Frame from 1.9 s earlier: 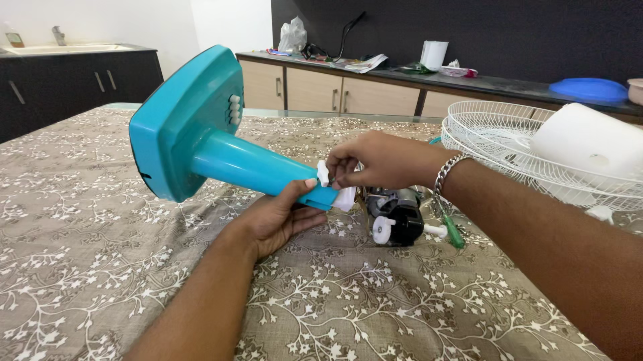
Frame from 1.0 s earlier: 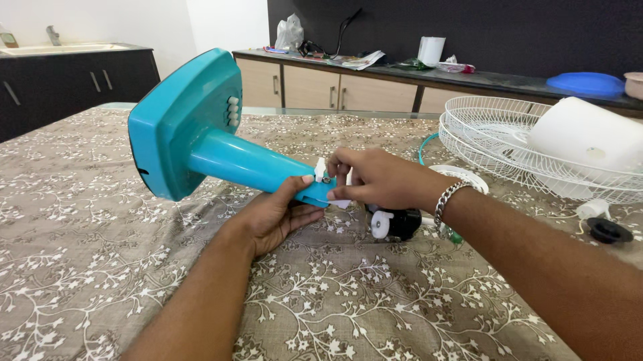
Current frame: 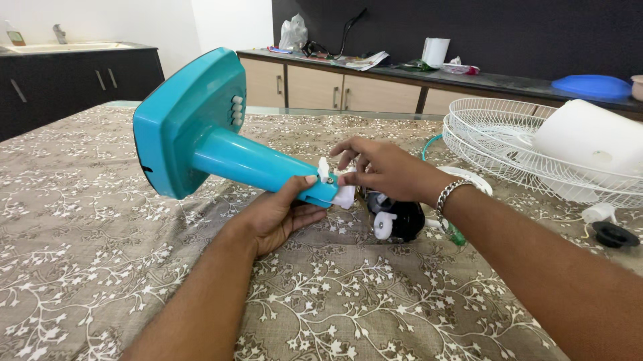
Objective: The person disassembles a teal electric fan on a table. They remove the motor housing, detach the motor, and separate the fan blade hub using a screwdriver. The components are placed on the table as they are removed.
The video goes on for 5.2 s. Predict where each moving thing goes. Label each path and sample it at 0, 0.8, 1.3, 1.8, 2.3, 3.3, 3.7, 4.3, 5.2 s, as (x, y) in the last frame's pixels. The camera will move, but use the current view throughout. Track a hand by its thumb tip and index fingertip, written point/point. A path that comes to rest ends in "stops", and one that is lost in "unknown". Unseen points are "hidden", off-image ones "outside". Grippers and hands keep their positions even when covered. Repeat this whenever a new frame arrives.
left hand: (313, 178)/(320, 186) (312, 177)/(320, 185) (312, 178)/(318, 187) (311, 178)/(319, 186) (312, 177)/(322, 185) (311, 177)/(319, 184) (317, 188)/(321, 184) (317, 187)/(322, 187) (318, 193)/(320, 185)
right hand: (339, 181)/(337, 155) (333, 184)/(333, 158) (334, 178)/(335, 156) (333, 183)/(331, 154) (327, 190)/(324, 158) (333, 165)/(329, 166) (330, 178)/(321, 167) (316, 180)/(326, 170) (315, 174)/(324, 163)

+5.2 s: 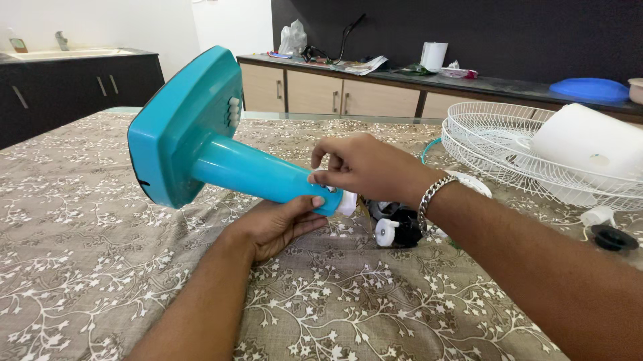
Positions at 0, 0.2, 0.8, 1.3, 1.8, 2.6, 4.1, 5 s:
right hand: (315, 180)/(325, 169) (325, 196)/(328, 171) (334, 197)/(324, 182) (307, 172)/(320, 161) (323, 190)/(319, 170) (323, 189)/(325, 175) (318, 184)/(341, 179) (319, 181)/(320, 167)

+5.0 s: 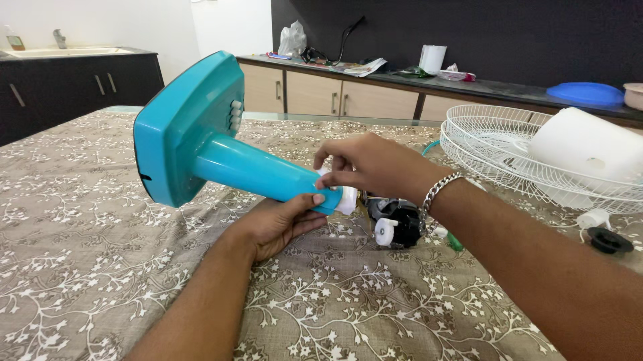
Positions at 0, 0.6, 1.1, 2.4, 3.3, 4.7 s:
teal fan base with neck: (211, 153) (210, 153) (209, 153) (220, 160) (220, 155) (196, 118)
fan motor with shaft and wires: (395, 220) (395, 220) (395, 220) (395, 220) (399, 200) (441, 186)
left hand: (319, 197)/(321, 189) (319, 199)/(322, 189) (319, 199)/(321, 189) (314, 187)/(313, 188) (290, 175)/(294, 172) (308, 114)/(283, 115)
right hand: (322, 182)/(322, 168) (317, 174)/(340, 200) (317, 176)/(324, 173) (379, 159)/(381, 174) (393, 245)/(395, 190) (441, 134)/(420, 145)

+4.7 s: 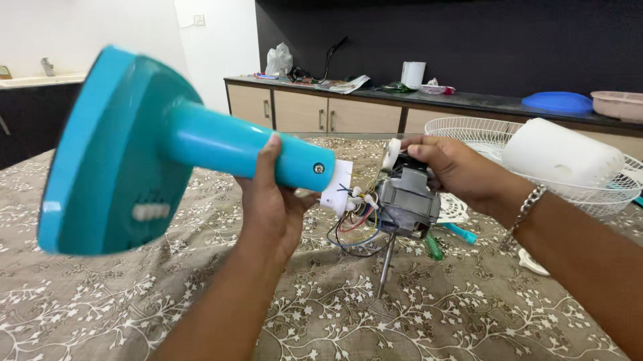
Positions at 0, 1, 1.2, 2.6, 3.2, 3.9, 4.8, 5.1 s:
teal fan base with neck: (166, 145) (153, 185) (157, 184) (156, 193) stops
fan motor with shaft and wires: (407, 200) (364, 235) stops
green screwdriver: (432, 244) (432, 244) (427, 245) (324, 153) (318, 156) (315, 159) (320, 158) (322, 159)
left hand: (276, 136)/(256, 136) (272, 179)/(260, 179) (275, 176)/(260, 176) (273, 184)/(268, 179) (275, 184)/(271, 177) (275, 184)/(272, 175) (276, 183)/(271, 179) (276, 183)/(268, 182)
right hand: (409, 147)/(392, 158) (407, 220)/(432, 222) (418, 241)/(428, 233) (321, 161)/(315, 160) (317, 174)/(314, 123) (310, 164)/(302, 133) (312, 162)/(309, 125) (313, 162)/(310, 133)

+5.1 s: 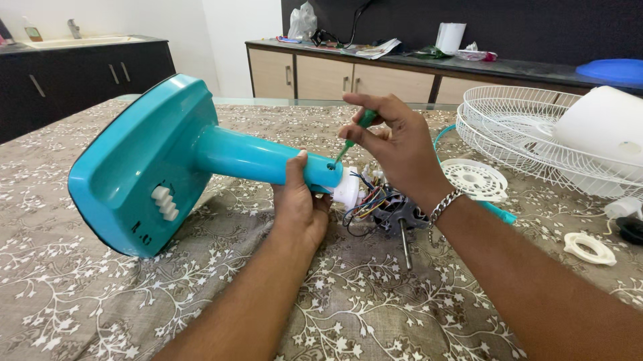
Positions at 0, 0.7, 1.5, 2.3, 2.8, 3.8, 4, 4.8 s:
right hand: (346, 133)/(343, 100) (337, 137)/(334, 93) (346, 131)/(345, 93) (348, 143)/(348, 106) (345, 128)/(342, 83) (347, 138)/(342, 104) (342, 133)/(335, 94) (343, 136)/(339, 97)

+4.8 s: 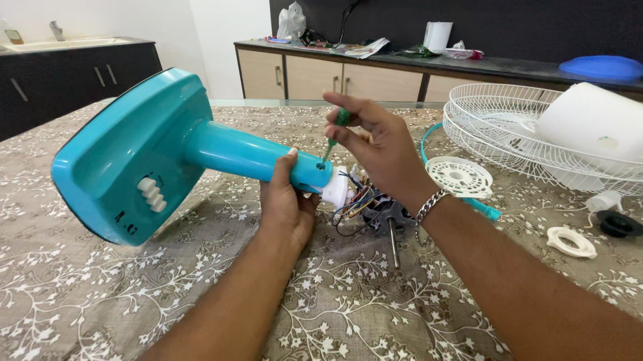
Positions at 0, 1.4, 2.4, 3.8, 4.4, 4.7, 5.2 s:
right hand: (329, 134)/(323, 94) (338, 131)/(334, 93) (346, 125)/(339, 89) (339, 128)/(335, 82) (337, 129)/(336, 88) (337, 125)/(335, 78) (334, 129)/(334, 96)

